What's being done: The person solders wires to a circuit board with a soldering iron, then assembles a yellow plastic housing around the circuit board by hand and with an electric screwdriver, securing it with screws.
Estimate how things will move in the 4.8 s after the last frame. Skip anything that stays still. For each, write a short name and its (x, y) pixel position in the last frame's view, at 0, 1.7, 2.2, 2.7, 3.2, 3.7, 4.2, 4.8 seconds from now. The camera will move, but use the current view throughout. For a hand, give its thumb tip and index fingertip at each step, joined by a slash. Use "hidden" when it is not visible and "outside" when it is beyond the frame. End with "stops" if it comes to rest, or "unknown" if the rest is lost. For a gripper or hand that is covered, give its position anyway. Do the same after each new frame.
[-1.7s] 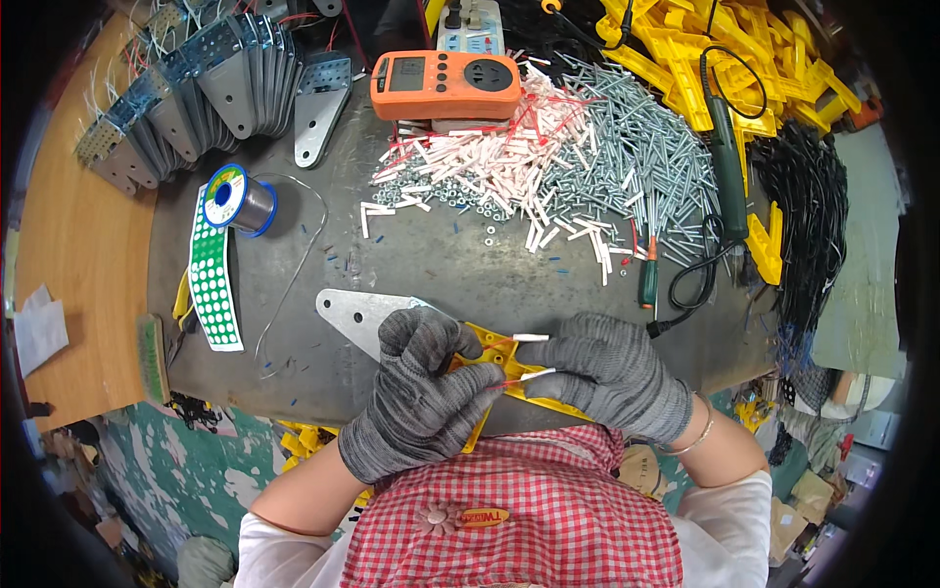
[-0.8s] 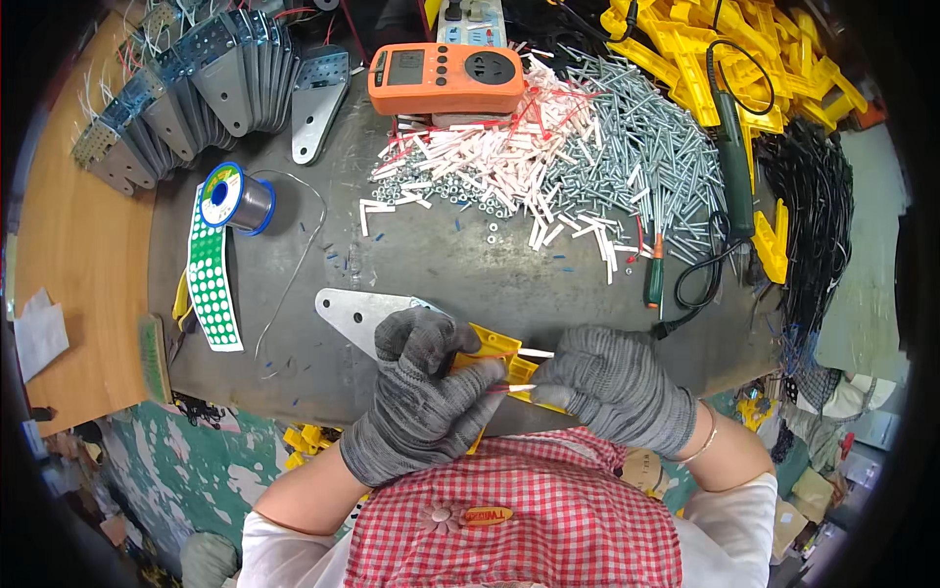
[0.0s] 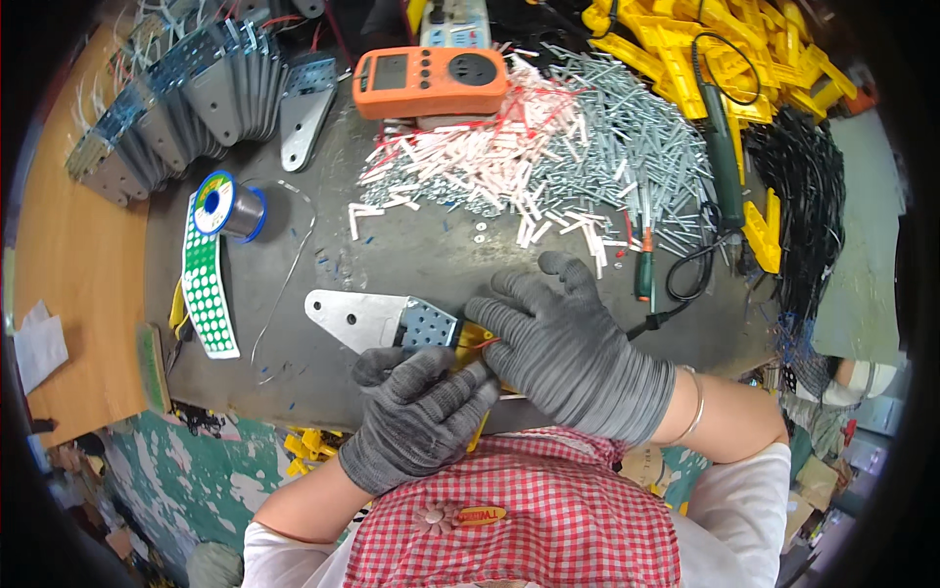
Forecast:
yellow housing half with metal heating plate: (449, 332) (427, 335) (421, 306) (487, 333) (482, 334) (485, 323) (473, 324) (488, 378)
small green and orange screwdriver: (643, 266) hidden hidden (597, 363) hidden hidden hidden (632, 207)
left hand: (470, 418)/(492, 395) (526, 475)/(540, 393) (525, 457)/(513, 343) (444, 376)/(441, 309) (453, 377)/(437, 312) (450, 365)/(437, 300) (428, 344)/(411, 299) (465, 420)/(434, 394)
right hand: (500, 352)/(483, 321) (483, 356)/(503, 338) (512, 385)/(514, 388) (631, 405)/(618, 356) (636, 338)/(561, 343) (727, 253)/(660, 252) (764, 255)/(742, 241) (483, 295)/(476, 222)

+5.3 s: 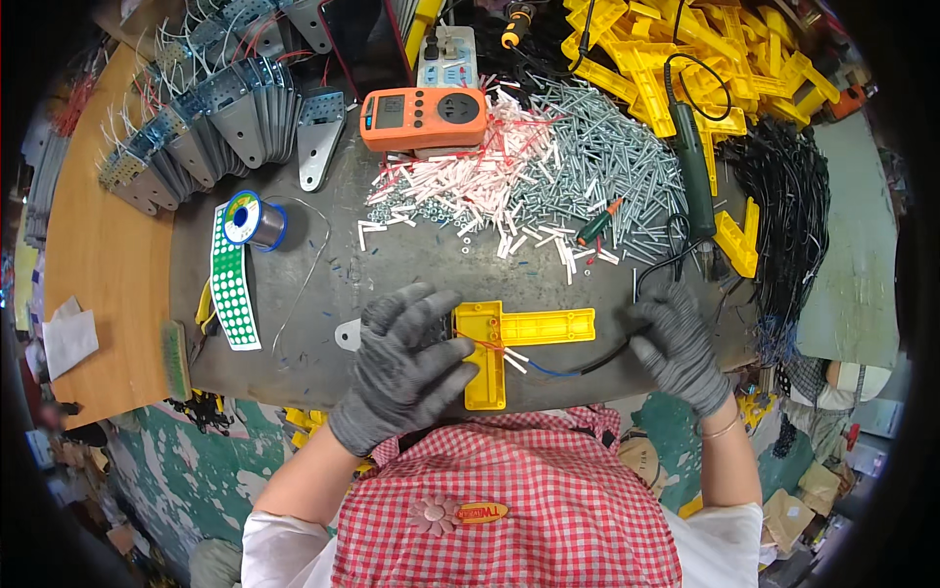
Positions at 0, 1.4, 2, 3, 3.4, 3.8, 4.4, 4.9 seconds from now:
yellow housing half with metal heating plate: (467, 329) (461, 327) (458, 327) (446, 331) (445, 334) (424, 327) (456, 326) (459, 328)
yellow plastic housing cover: (739, 240) (739, 240) (739, 240) (739, 240) (739, 240) (739, 240) (661, 203) (569, 231)
black power cord with plug: (643, 301) (684, 278) (662, 286) (648, 279) stops
left hand: (461, 369)/(457, 342) (543, 360)/(558, 321) (533, 391)/(544, 364) (508, 405)/(496, 381) (496, 416)/(499, 397) (487, 408)/(492, 385) (503, 402)/(495, 382) (508, 407)/(500, 379)
right hand: (638, 335)/(640, 312) (606, 332)/(600, 316) (536, 322)/(523, 310) (478, 333)/(483, 322) (476, 324)/(481, 315) (472, 327)/(467, 312) (670, 256)/(699, 236) (607, 215)/(583, 182)

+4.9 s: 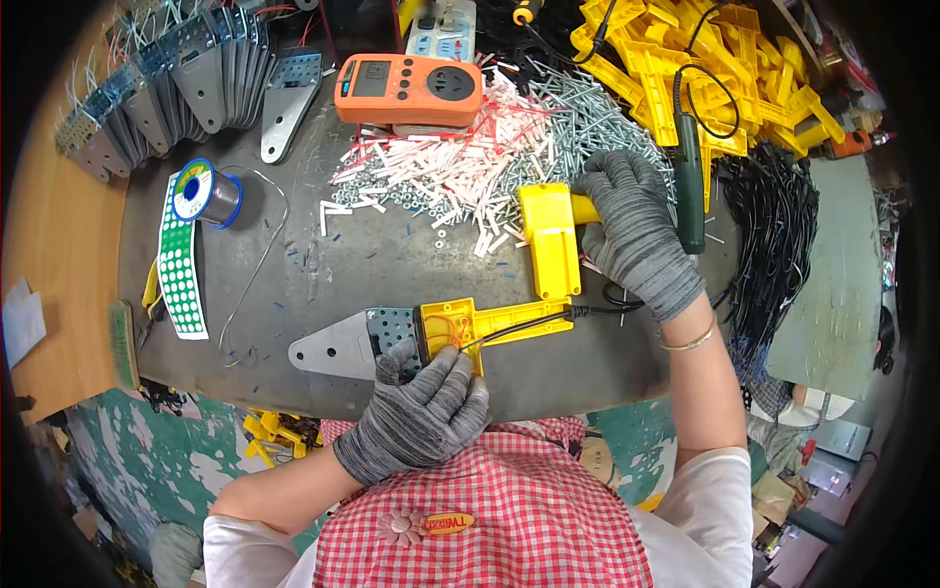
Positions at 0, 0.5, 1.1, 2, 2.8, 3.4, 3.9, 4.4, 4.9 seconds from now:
yellow housing half with metal heating plate: (426, 329) (430, 326) (429, 323) (428, 334) (428, 334) (428, 334) (359, 335) stops
yellow plastic housing cover: (555, 232) (556, 238) (558, 382) (446, 327) (451, 350) (451, 350) (464, 386) (502, 315) (468, 390)
silver screw: hidden hidden hidden hidden hidden (511, 373) (502, 349) hidden hidden
left hand: (474, 415)/(468, 387) (492, 415)/(476, 369) (486, 411)/(470, 355) (542, 387)/(532, 287) (611, 253)/(617, 241) (512, 253)/(517, 242) (495, 335)/(535, 296) (505, 337)/(512, 301) (491, 313)/(478, 285)
right hand: (597, 220)/(576, 182) (587, 242)/(593, 195) (524, 371)/(521, 317) (498, 325)/(492, 293) (600, 331)/(617, 331) (525, 378)/(531, 360) (527, 355)/(534, 341) (461, 402)/(474, 363) (514, 283)/(512, 278)

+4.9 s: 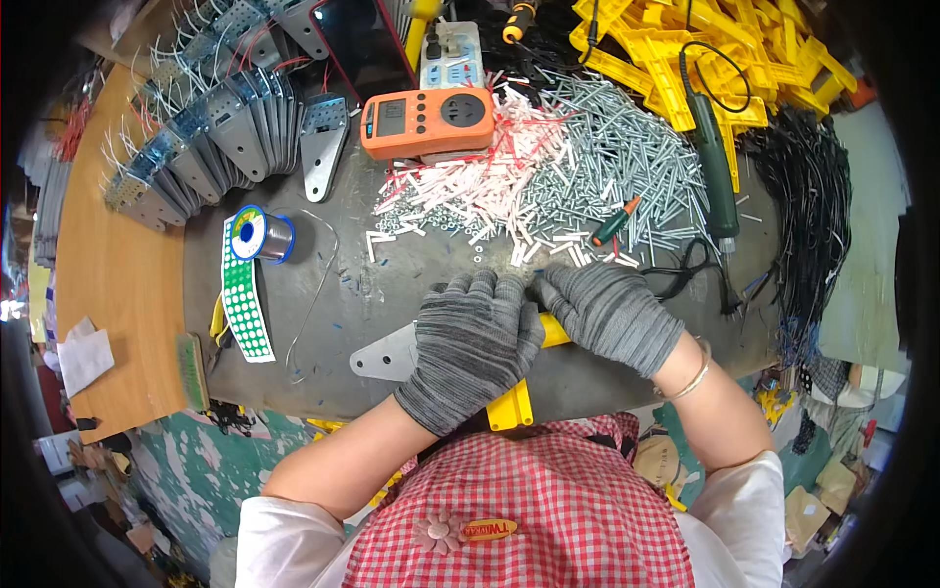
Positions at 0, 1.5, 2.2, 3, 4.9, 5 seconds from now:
yellow housing half with metal heating plate: (399, 353) (443, 363) (443, 363) (443, 363) (439, 348) (434, 350)
yellow plastic housing cover: (514, 394) (506, 353) (506, 353) (506, 353) (592, 310) (586, 315)
dark green electric screwdriver: (714, 169) (714, 169) (714, 169) (714, 169) (731, 287) (738, 331)
left hand: (527, 319)/(513, 294) (445, 270)/(438, 254) (496, 451)/(508, 429) (501, 277)/(508, 254) (586, 336)/(568, 294) (582, 336)/(566, 294)
right hand: (547, 288)/(547, 283) (533, 239)/(530, 231) (501, 310)/(496, 293) (545, 249)/(553, 243) (622, 301)/(651, 262) (597, 344)/(621, 298)

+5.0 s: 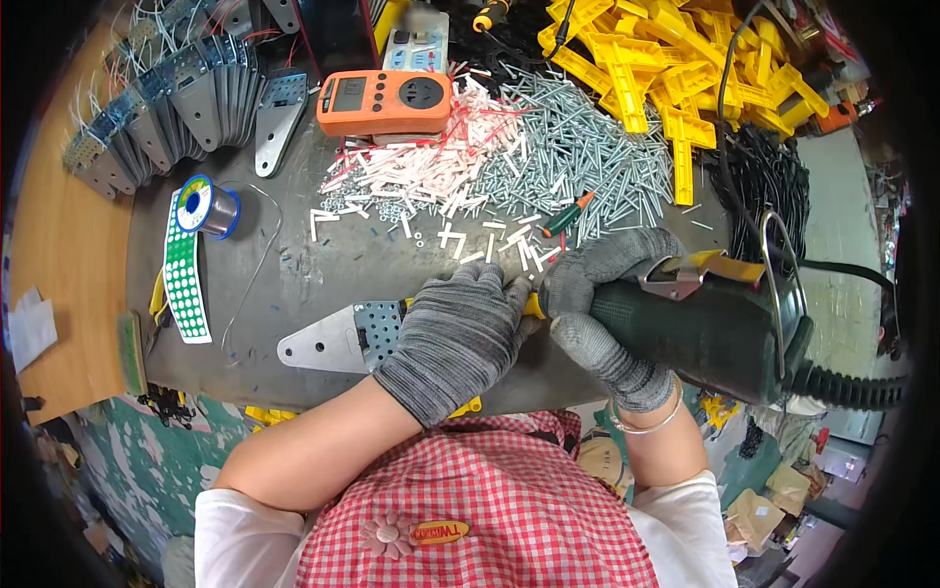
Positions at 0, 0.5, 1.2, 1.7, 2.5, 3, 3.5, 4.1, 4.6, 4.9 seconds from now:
yellow housing half with metal heating plate: (376, 331) (383, 331) (378, 328) (373, 332) (380, 332) (394, 335) (376, 328) (337, 347) (309, 361) (309, 363)
yellow plastic housing cover: (532, 306) (532, 304) (535, 299) (532, 297) (494, 298) (490, 294) (499, 290) (472, 342) (472, 333) (472, 327)
dark green electric screwdriver: (687, 326) (687, 307) (685, 326) (697, 497) (668, 403) (659, 357) (647, 455) (649, 428) (677, 552) (606, 525)
left hand: (527, 326)/(513, 285) (523, 321)/(509, 282) (503, 317)/(509, 285) (505, 314)/(509, 281) (445, 390)/(481, 373) (445, 396)/(486, 378) (464, 386)/(490, 357) (471, 384)/(482, 311) (467, 337)/(450, 278) (465, 348)/(445, 286)
right hand: (543, 331)/(569, 286) (533, 315)/(569, 262) (551, 326)/(585, 257) (653, 432)/(637, 384) (556, 418)/(558, 356) (587, 373)/(593, 338) (522, 452)/(535, 409) (509, 409)/(524, 396) (533, 534)/(538, 519) (458, 508)/(461, 471)

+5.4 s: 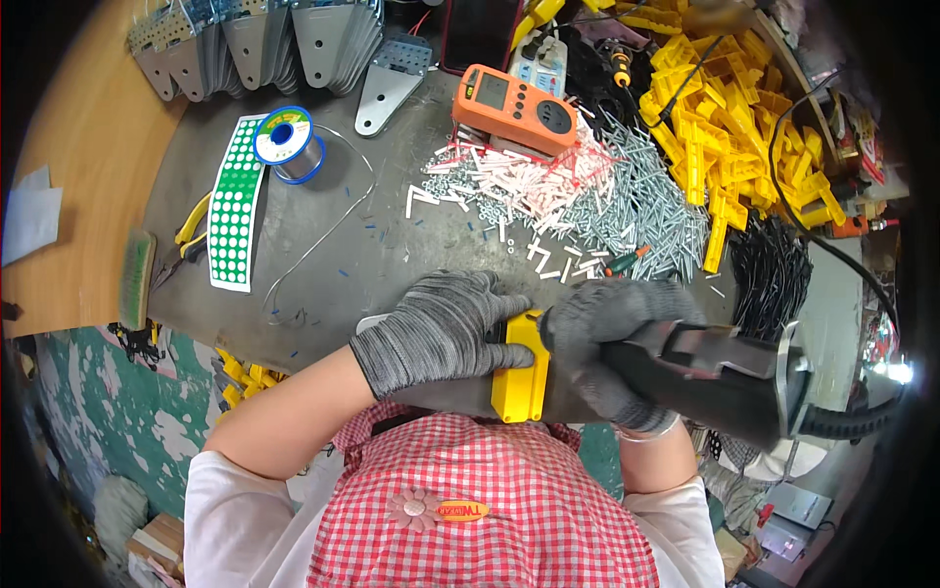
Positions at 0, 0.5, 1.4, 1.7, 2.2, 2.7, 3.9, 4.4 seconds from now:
yellow housing half with metal heating plate: (373, 322) (376, 323) (487, 339) (483, 341) (469, 345) (469, 345) (472, 356) (472, 354)
dark green electric screwdriver: (698, 378) (690, 376) (674, 323) (673, 322) (662, 308) (660, 301) (667, 306) (666, 312)
left hand: (525, 360)/(521, 303) (532, 360)/(521, 298) (476, 369)/(490, 302) (473, 370)/(487, 300) (505, 325)/(516, 279) (520, 259)/(523, 244) (497, 326)/(487, 306) (491, 330)/(487, 307)
right hand: (626, 385)/(600, 339) (567, 356)/(579, 302) (702, 311)/(696, 307) (700, 307)/(692, 291) (698, 299)/(689, 284) (695, 288)/(679, 278) (699, 302)/(684, 282) (693, 297)/(686, 293)

